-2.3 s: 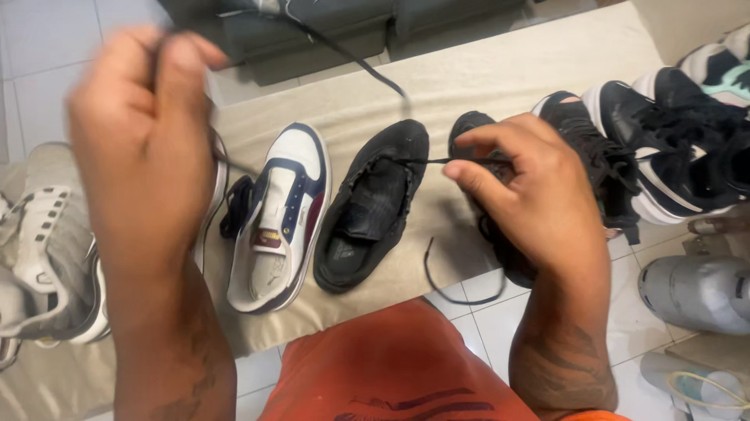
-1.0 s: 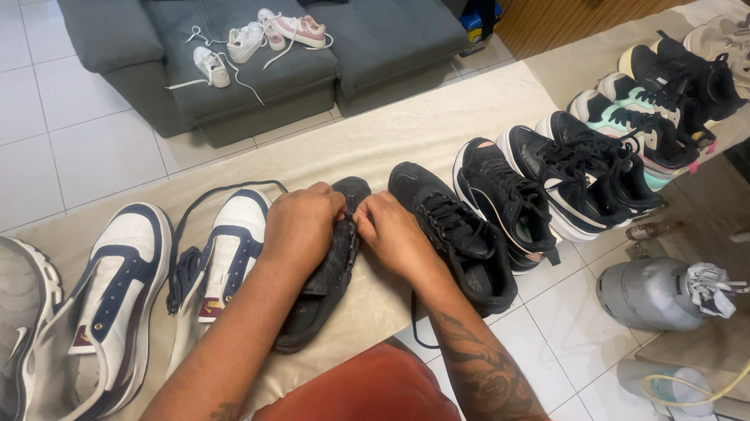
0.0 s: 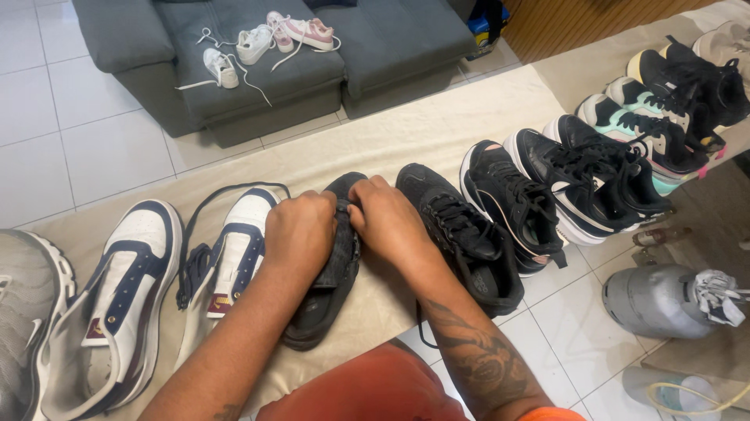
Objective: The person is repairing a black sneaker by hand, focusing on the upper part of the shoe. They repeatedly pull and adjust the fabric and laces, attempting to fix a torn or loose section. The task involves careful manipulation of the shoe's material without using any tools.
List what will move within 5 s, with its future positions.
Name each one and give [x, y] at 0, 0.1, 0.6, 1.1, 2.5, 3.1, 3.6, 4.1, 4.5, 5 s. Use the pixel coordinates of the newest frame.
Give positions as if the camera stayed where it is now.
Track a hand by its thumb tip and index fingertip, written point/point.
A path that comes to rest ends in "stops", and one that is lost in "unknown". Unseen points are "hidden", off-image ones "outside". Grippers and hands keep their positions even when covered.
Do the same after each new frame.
black sneaker: [332, 263] [332, 263] [335, 263] [340, 273] [343, 274] [342, 274] [345, 274] [345, 275] [341, 275] [344, 269]
black shoelace: [345, 207] [344, 206] [341, 206] [340, 221] [341, 221] [340, 220] [344, 220] [341, 220] [336, 219] [373, 230]
right hand: [351, 209]/[356, 198] [347, 209]/[350, 196] [337, 205]/[342, 196] [339, 216]/[347, 212] [345, 219]/[353, 217] [338, 213]/[350, 210] [345, 221]/[353, 219] [342, 217]/[353, 216] [342, 214]/[345, 211] [379, 190]/[372, 184]

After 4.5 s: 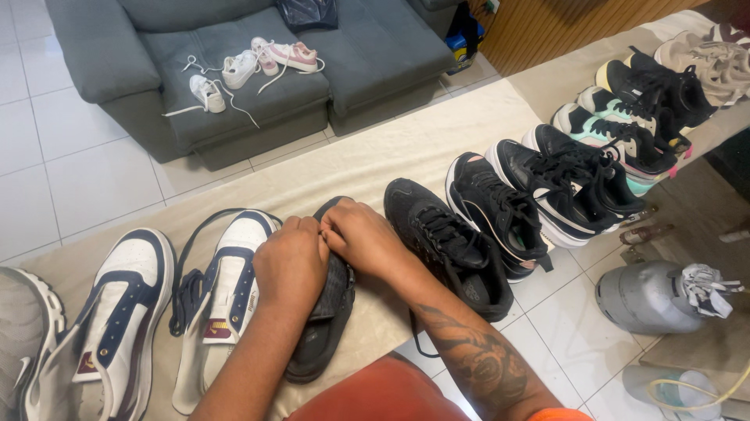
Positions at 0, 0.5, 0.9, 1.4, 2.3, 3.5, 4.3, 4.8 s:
black shoelace: [322, 235] [359, 244] [344, 252] [340, 248] [338, 242] [338, 237] [345, 237] [319, 239]
left hand: [322, 235]/[312, 238] [324, 233]/[322, 227] [319, 231]/[311, 232] [319, 236]/[312, 231] [324, 238]/[322, 233] [329, 232]/[320, 232] [333, 232]/[317, 239] [288, 210]/[280, 205]
right hand: [327, 230]/[331, 227] [361, 205]/[355, 199] [342, 272]/[358, 282] [335, 267]/[340, 223] [335, 265]/[340, 231] [332, 263]/[341, 224] stops

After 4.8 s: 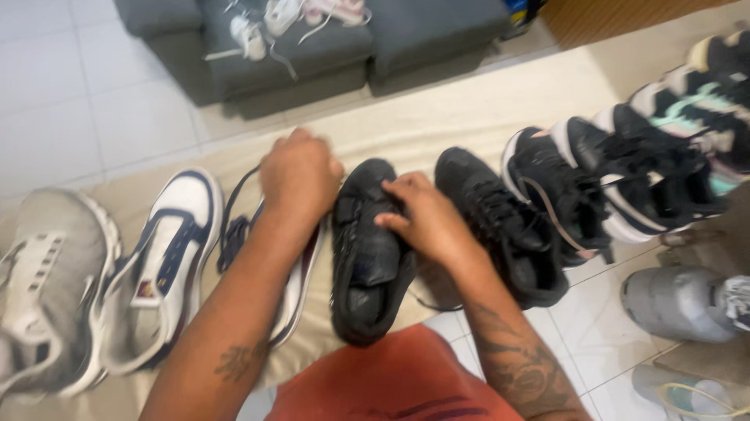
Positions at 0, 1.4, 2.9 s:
black shoelace: [362, 196] [368, 201] [384, 200]
left hand: [334, 163]/[325, 156] [366, 165]/[339, 187] [368, 209]/[359, 196]

